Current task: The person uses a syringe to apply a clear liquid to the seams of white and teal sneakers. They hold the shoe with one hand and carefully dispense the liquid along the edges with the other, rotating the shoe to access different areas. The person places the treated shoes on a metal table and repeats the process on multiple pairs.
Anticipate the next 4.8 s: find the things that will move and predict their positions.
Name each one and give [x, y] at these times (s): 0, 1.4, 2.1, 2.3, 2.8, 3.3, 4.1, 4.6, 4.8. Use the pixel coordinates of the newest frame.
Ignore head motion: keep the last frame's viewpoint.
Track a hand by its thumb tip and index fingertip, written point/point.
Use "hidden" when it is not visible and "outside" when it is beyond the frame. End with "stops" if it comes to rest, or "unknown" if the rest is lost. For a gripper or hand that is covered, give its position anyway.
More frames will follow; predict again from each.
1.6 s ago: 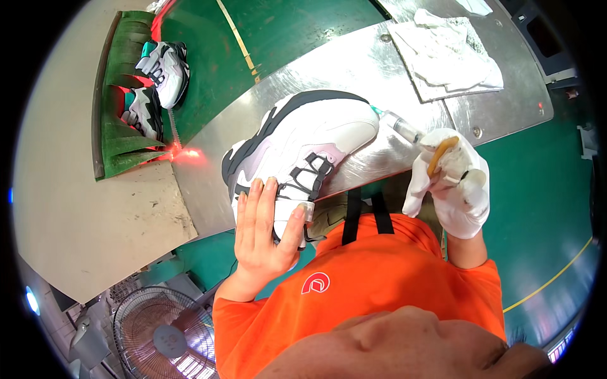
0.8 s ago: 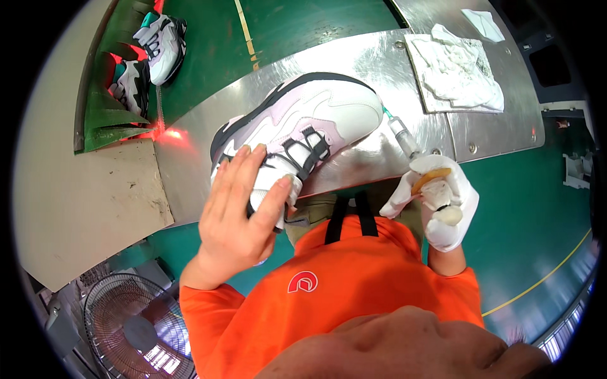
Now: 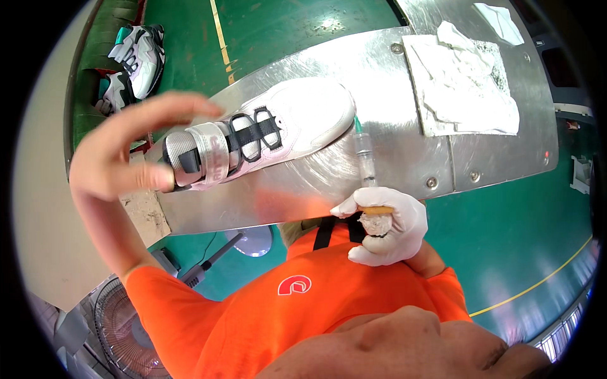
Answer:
syringe with teal tip and padded plunger: [367, 171] [241, 162] [448, 27] [481, 88] [372, 141] [345, 128] [350, 118] [395, 99] [453, 110]
white, lilac and black sneaker on teal last: [266, 130] [197, 151] [292, 126] [305, 138] [246, 168] [245, 166] [245, 167] [242, 151] [178, 76]
left hand: [172, 183]/[208, 108] [94, 120]/[125, 60] [253, 160]/[205, 9] [266, 221]/[218, 201] [201, 220]/[204, 218] [203, 211]/[194, 207] [202, 211]/[196, 205] [190, 200]/[186, 181] [156, 120]/[126, 93]
right hand: [345, 247]/[354, 195] [302, 258]/[248, 185] [349, 110]/[435, 42] [381, 135]/[456, 89] [363, 183]/[354, 164] [344, 171]/[328, 150] [348, 160]/[329, 144] [362, 160]/[374, 120] [408, 157]/[436, 119]

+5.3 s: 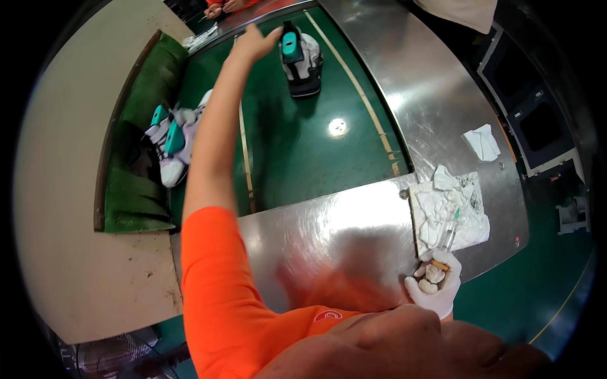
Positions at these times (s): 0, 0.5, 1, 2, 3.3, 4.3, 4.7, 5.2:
syringe with teal tip and padded plunger: [446, 242] [442, 228] [450, 257] [369, 291] [398, 290] [392, 313] [382, 314] [379, 288]
white, lilac and black sneaker on teal last: [302, 61] [303, 73] [285, 290] [289, 287] [291, 286] [291, 290] [292, 292] [297, 274]
left hand: [280, 32]/[249, 27] [292, 97]/[280, 74] [273, 319]/[273, 322] [270, 321]/[274, 325] [273, 329]/[278, 327] [281, 330]/[287, 332] [279, 327]/[286, 327] [265, 307]/[274, 289]
right hand: [406, 280]/[435, 255] [409, 265]/[432, 237] [428, 284]/[433, 251] [409, 324]/[377, 293] [442, 328]/[399, 294] [414, 357]/[397, 314] [377, 365]/[380, 331] [366, 343]/[373, 307]

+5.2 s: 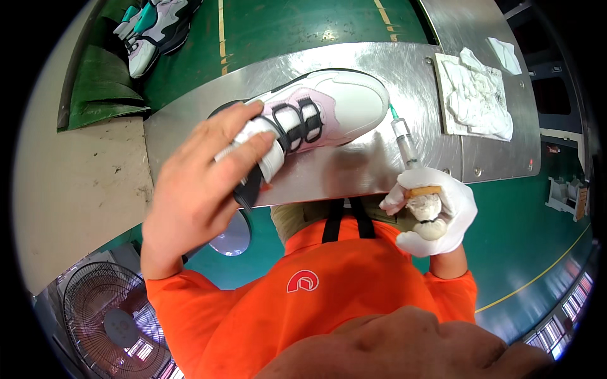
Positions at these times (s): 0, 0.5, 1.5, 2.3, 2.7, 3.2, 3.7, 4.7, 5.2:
syringe with teal tip and padded plunger: [409, 154] [387, 149] [465, 130] [271, 63] [289, 76] [320, 82] [412, 54] [470, 125] [387, 35]
white, lilac and black sneaker on teal last: [303, 118] [300, 93] [255, 170] [219, 115] [229, 115] [224, 112] [207, 89] outside [172, 9]
left hand: [253, 176]/[270, 134] [205, 134]/[265, 62] [224, 38]/outside [140, 72]/[169, 55] [150, 72]/[176, 61] [152, 71]/[182, 62] [165, 35]/[189, 30] [200, 29]/[207, 20] [207, 26]/[211, 16]
right hand: [388, 234]/[402, 178] [367, 223]/[375, 175] [470, 279]/[496, 161] [332, 103]/[276, 73] [344, 107]/[298, 84] [371, 104]/[331, 86] [423, 122]/[421, 64] [441, 137]/[461, 119] [354, 65]/[377, 34]

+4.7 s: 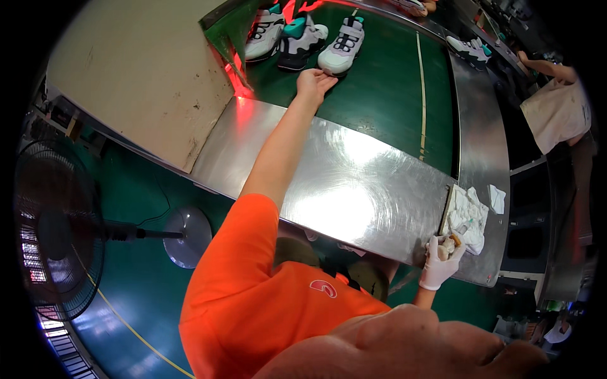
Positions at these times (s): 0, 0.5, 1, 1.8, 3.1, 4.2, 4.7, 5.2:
syringe with teal tip and padded plunger: [455, 237] [439, 161] [376, 63] [409, 85] hidden hidden [456, 245] [457, 223]
left hand: [318, 71]/[324, 68] [325, 73]/[330, 69] [337, 82]/[339, 71] [329, 71]/[331, 63] [337, 86]/[313, 61] [362, 195]/[354, 159] [337, 237]/[340, 216] [317, 227]/[319, 213]
right hand: [433, 240]/[451, 233] [411, 169]/[432, 158] [335, 68]/[371, 61] [377, 92]/[398, 81] [438, 219]/[458, 211] [445, 215]/[459, 209] [442, 242]/[458, 238] [428, 225]/[447, 218]

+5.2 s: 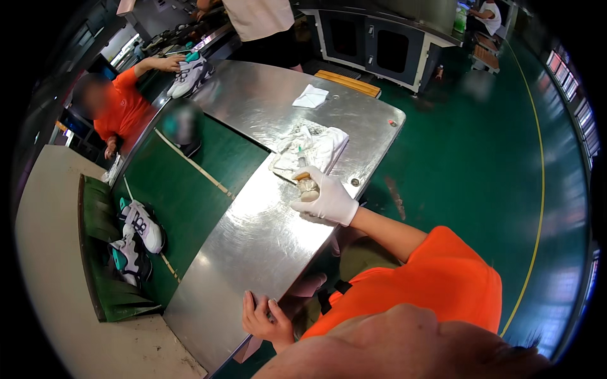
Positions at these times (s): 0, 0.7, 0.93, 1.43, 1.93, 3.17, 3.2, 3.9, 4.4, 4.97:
syringe with teal tip and padded plunger: [303, 169] [306, 170] [303, 173] [333, 157] [345, 171] [293, 207] [287, 210] [244, 245] [242, 246] [248, 240]
white, lilac and black sneaker on teal last: [184, 130] [184, 130] [184, 130] [184, 130] [188, 135] [244, 280] [243, 281] [227, 287] stops
right hand: [293, 205]/[298, 177] [297, 203]/[302, 175] [293, 204]/[297, 175] [323, 200]/[326, 169] [332, 222]/[334, 187] [332, 205]/[303, 199] [328, 206]/[298, 201] [260, 232]/[254, 234] [254, 235]/[254, 235] [256, 219]/[259, 226]

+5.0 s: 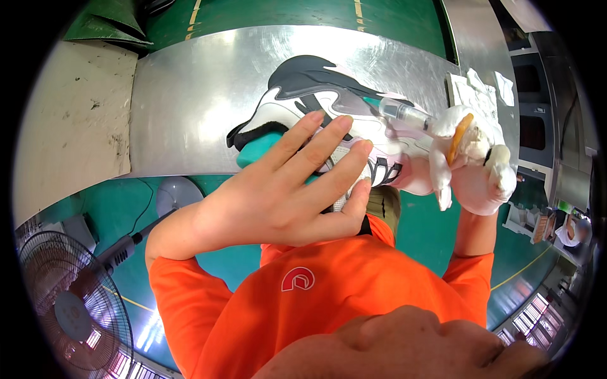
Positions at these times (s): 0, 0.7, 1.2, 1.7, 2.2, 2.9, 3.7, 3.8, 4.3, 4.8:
syringe with teal tip and padded plunger: [422, 119] [448, 133] [465, 146] [468, 170] [460, 174] [464, 185] [447, 191] [447, 186] [402, 175] [411, 173]
white, lilac and black sneaker on teal last: [327, 123] [392, 133] [443, 143] [468, 154] [433, 151] [436, 162] [455, 170] [458, 159] [436, 126] [483, 147]
left hand: [335, 183]/[346, 185] [339, 179]/[354, 177] [334, 178]/[354, 171] [330, 171]/[356, 163] [321, 195]/[374, 167] [337, 205]/[367, 187] [330, 190]/[372, 165] [336, 179]/[370, 140] [359, 169]/[385, 83] [420, 133]/[412, 119]
right hand: [505, 164]/[436, 121] [517, 171]/[454, 139] [523, 189]/[466, 149] [511, 213]/[473, 175] [492, 215]/[454, 175] [492, 225]/[454, 186] [435, 246]/[441, 197] [427, 243]/[441, 199] [381, 236]/[395, 200] [391, 230]/[402, 194]

